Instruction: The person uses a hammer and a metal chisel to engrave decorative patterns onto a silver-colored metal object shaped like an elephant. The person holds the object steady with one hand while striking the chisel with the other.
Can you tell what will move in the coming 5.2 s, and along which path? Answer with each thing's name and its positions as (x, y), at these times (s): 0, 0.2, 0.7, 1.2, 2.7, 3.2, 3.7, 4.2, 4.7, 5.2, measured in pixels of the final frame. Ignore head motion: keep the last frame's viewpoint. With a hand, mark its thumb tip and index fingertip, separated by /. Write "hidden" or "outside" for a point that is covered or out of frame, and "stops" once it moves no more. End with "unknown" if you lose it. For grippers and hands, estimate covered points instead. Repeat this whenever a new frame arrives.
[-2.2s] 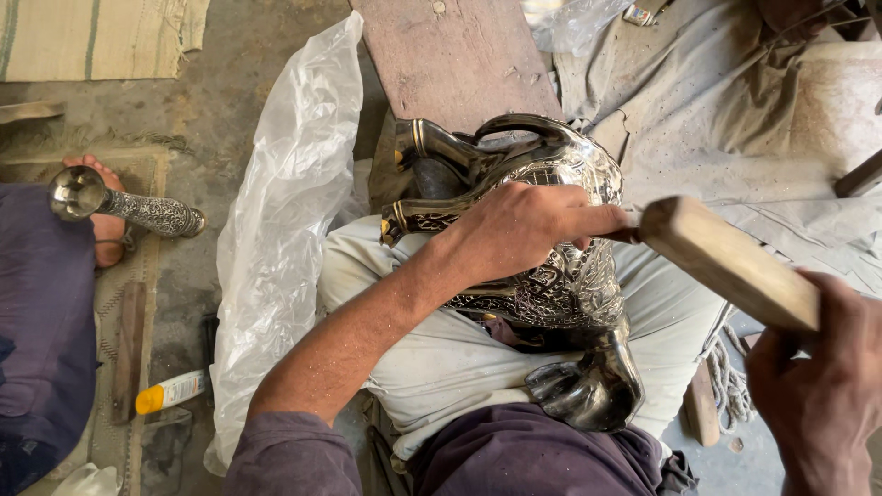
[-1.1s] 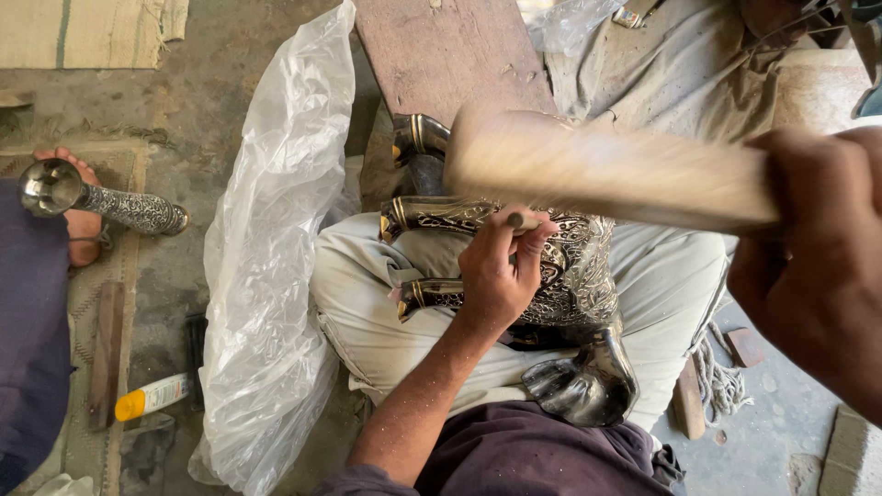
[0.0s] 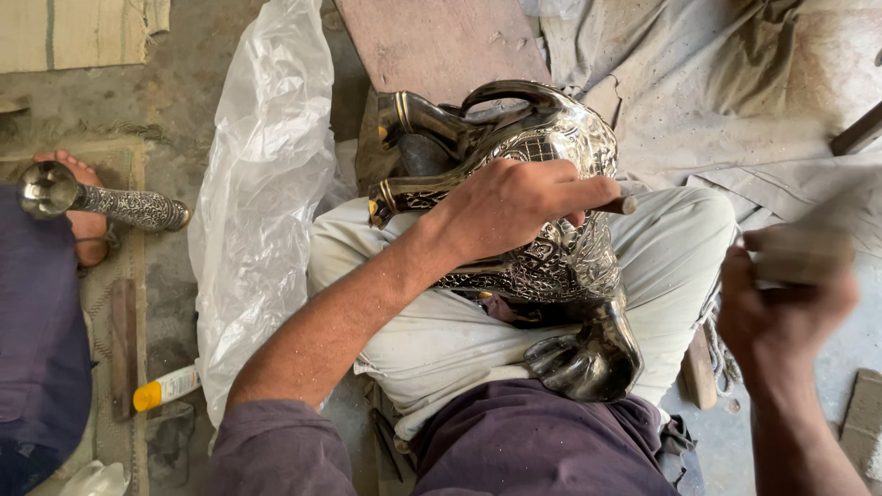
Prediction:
wooden mallet stick: (813, 237) (818, 258) (785, 205) (611, 178) (767, 213) (714, 189) (659, 178) (785, 227) (814, 261) (800, 233)
metal chisel: (609, 205) (616, 202) (526, 165) (495, 233) (584, 194) (583, 197) (558, 184) (528, 168) (548, 162) (589, 198)
left hand: (581, 196)/(615, 189) (585, 196)/(624, 184) (550, 180)/(545, 156) (523, 212)/(511, 206) (579, 203)/(589, 180) (563, 185)/(596, 176) (539, 211)/(531, 192) (551, 186)/(540, 160) (569, 189)/(557, 149) (567, 201)/(608, 174)
right hand: (748, 248)/(767, 242) (738, 246)/(768, 237) (738, 260)/(761, 257) (749, 166)/(742, 114) (773, 242)/(791, 234) (745, 187)/(758, 175) (746, 184)/(758, 158) (763, 281)/(795, 275) (760, 310)/(785, 312) (775, 283)/(804, 281)

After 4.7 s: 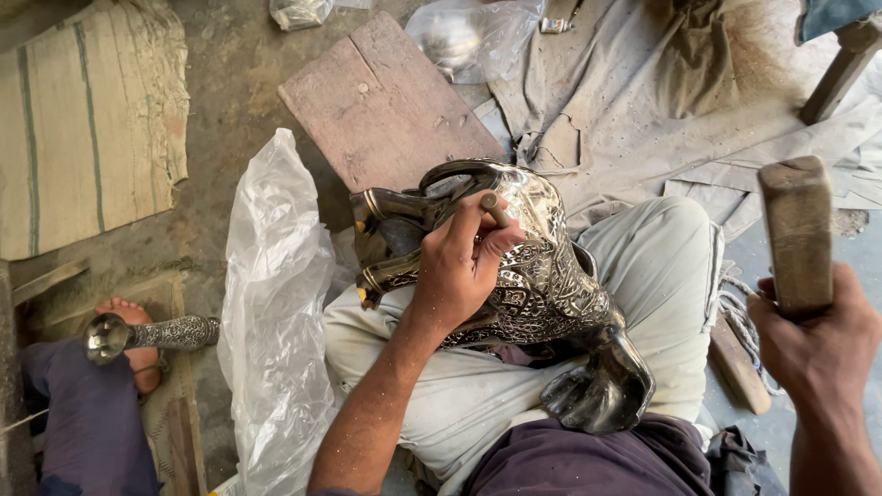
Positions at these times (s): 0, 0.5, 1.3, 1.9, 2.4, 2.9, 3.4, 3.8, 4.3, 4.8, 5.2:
wooden mallet stick: (799, 237) (771, 215) (768, 153) (610, 187) (598, 220) (693, 225) (689, 241) (744, 208) (645, 173) (642, 201) (672, 177)
metal chisel: (496, 211) (549, 230) (534, 223) (500, 233) (493, 272) (553, 234) (585, 233) (497, 199) (486, 245) (498, 232) (546, 238)
left hand: (520, 229)/(501, 198) (532, 235)/(557, 206) (530, 235)/(540, 204) (516, 237)/(507, 222) (511, 250)/(503, 240) (541, 238)/(558, 218) (558, 232)/(580, 222) (517, 214)/(503, 204) (511, 249)/(499, 241) (523, 244)/(515, 235) (544, 249)/(548, 223)
right hand: (763, 295)/(788, 293) (762, 268)/(790, 260) (698, 215)/(687, 213) (708, 181)/(700, 163) (697, 204)/(688, 180) (757, 248)/(766, 226) (702, 266)/(718, 264) (722, 272)/(752, 272) (722, 191)/(729, 171) (730, 209)/(725, 181) (739, 209)/(745, 175)

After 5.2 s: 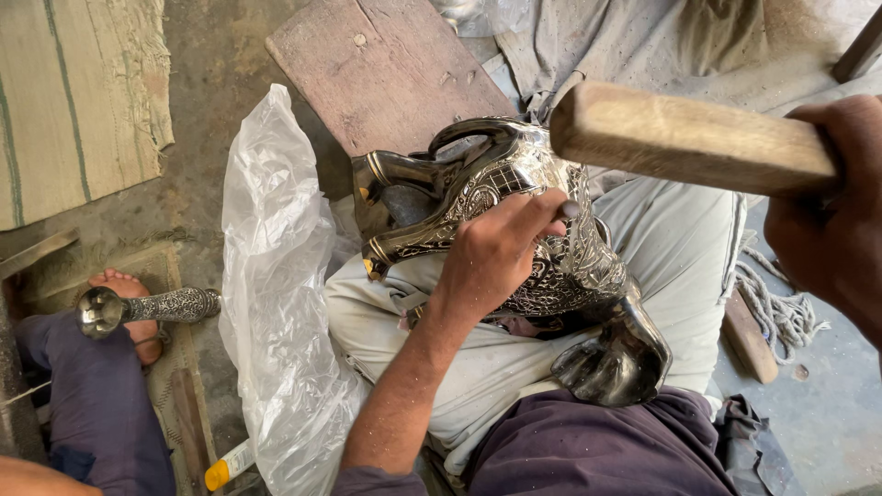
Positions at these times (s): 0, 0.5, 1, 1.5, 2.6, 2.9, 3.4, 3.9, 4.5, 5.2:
wooden mallet stick: (706, 142) (742, 120) (595, 152) (556, 213) (706, 235) (705, 228) (782, 88) (657, 161) (672, 153) (716, 120)
metal chisel: (562, 211) (555, 199) (522, 210) (506, 270) (470, 280) (546, 180) (619, 152) stops
left hand: (559, 222)/(565, 194) (555, 215)/(559, 184) (541, 220)/(528, 209) (527, 238)/(513, 240) (493, 275)/(479, 269) (573, 183)/(553, 159) (618, 176)/(621, 137) (620, 166)/(612, 137) (622, 172)/(614, 143) (624, 170)/(611, 144)
right hand: (779, 178)/(792, 139) (731, 172)/(758, 138) (691, 152)/(707, 116) (662, 177)/(647, 152) (680, 259)/(694, 259) (674, 246)/(692, 248) (740, 202)/(759, 167) (731, 217)/(746, 177) (721, 216)/(754, 179) (727, 201)/(764, 181)

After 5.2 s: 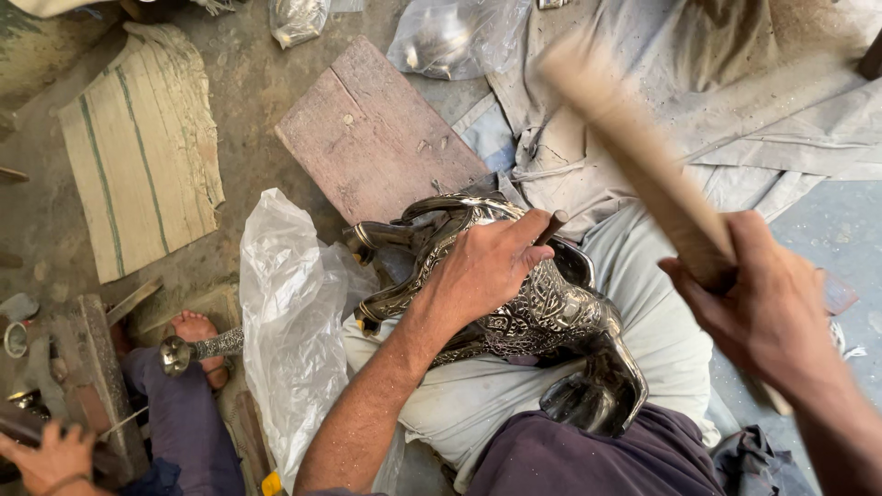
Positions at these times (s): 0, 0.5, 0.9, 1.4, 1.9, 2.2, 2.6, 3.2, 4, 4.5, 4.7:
wooden mallet stick: (655, 186) (682, 185) (671, 237) (645, 216) (615, 262) (607, 256) (614, 264) (620, 263) (670, 255) (681, 244) (689, 245)
metal chisel: (549, 230) (549, 232) (483, 251) (506, 275) (498, 287) (503, 281) (507, 281) (512, 280) (382, 335) (367, 310) (382, 297)
left hand: (552, 250)/(541, 224) (553, 252)/(541, 222) (509, 265)/(499, 230) (526, 289)/(515, 268) (524, 285)/(515, 269) (525, 288)/(516, 268) (526, 290)/(521, 267) (523, 284)/(517, 269) (388, 333)/(384, 323) (388, 307)/(372, 295) (398, 299)/(385, 288)
right hand: (663, 271)/(706, 246) (672, 287)/(723, 263) (669, 322)/(714, 310) (679, 297)/(717, 264) (672, 274)/(675, 252) (667, 277)/(677, 254) (672, 268)/(676, 252) (692, 291)/(696, 261) (675, 302)/(702, 297) (681, 299)/(706, 299) (676, 292)/(707, 298)

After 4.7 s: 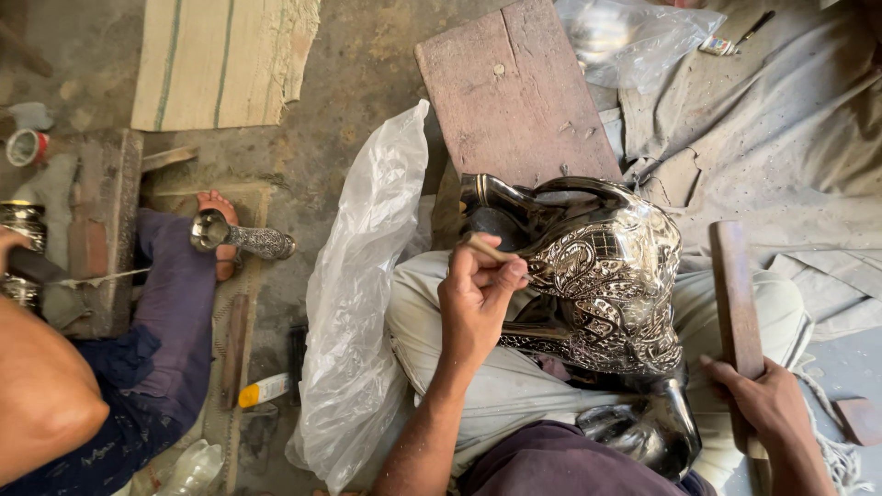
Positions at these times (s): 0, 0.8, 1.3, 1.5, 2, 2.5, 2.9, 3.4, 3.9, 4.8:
wooden mallet stick: (737, 328) (607, 163) (577, 212) (573, 209) (546, 155) (590, 206) (537, 161) (546, 208) (558, 202) (529, 198)
metal chisel: (496, 255) (527, 244) (534, 242) (537, 246) (528, 237) (535, 245) (524, 238) (527, 250) (531, 245) (523, 238)
left hand: (518, 264)/(499, 247) (549, 255)/(532, 236) (548, 248)/(534, 232) (551, 251)/(536, 238) (542, 250)/(530, 236) (550, 246)/(538, 249) (541, 244)/(530, 237) (541, 245)/(532, 238) stops
right hand: (711, 364)/(729, 380) (731, 228)/(723, 163) (683, 238)/(638, 175) (707, 227)/(659, 173) (684, 210)/(640, 143) (721, 204)/(663, 158) (669, 202)/(618, 145) (661, 206)/(605, 156) (664, 179)/(618, 152) (632, 172)/(582, 140)

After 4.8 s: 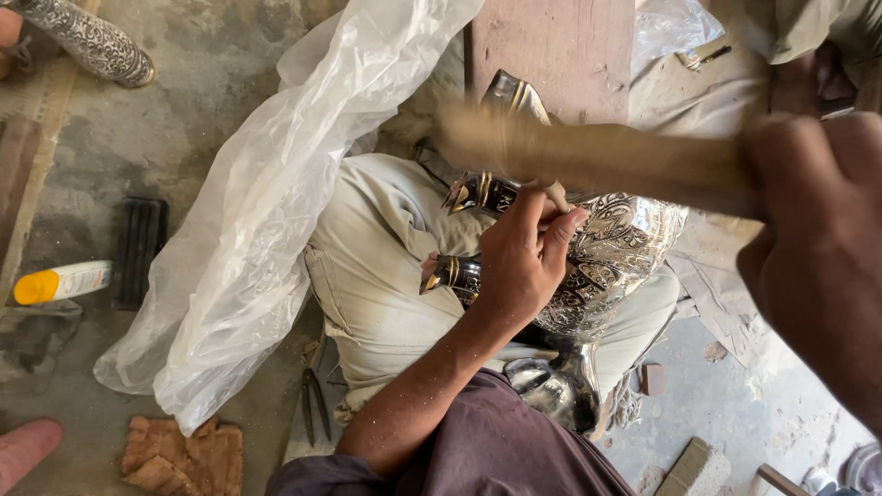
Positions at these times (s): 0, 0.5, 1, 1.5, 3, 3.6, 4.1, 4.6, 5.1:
wooden mallet stick: (620, 160) (608, 79) (622, 167) (673, 181) (692, 203) (778, 265) (739, 278) (779, 321) (760, 318)
metal chisel: (558, 197) (551, 197) (553, 211) (522, 212) (531, 186) (637, 228) (642, 237) (650, 238) (654, 233)
left hand: (582, 211)/(563, 207) (580, 213)/(561, 209) (579, 218)/(562, 219) (555, 225)/(535, 217) (557, 214)/(533, 198) (614, 237)/(648, 220) (611, 240)/(654, 222) (608, 234)/(651, 219) (611, 233)/(650, 214)
right hand: (774, 186)/(769, 131) (741, 184)/(768, 123) (771, 174)/(758, 130) (706, 185)/(720, 145) (761, 260)/(806, 250) (709, 312)/(741, 316) (732, 308)/(746, 307) (740, 301)/(747, 300) (724, 310)/(748, 298)

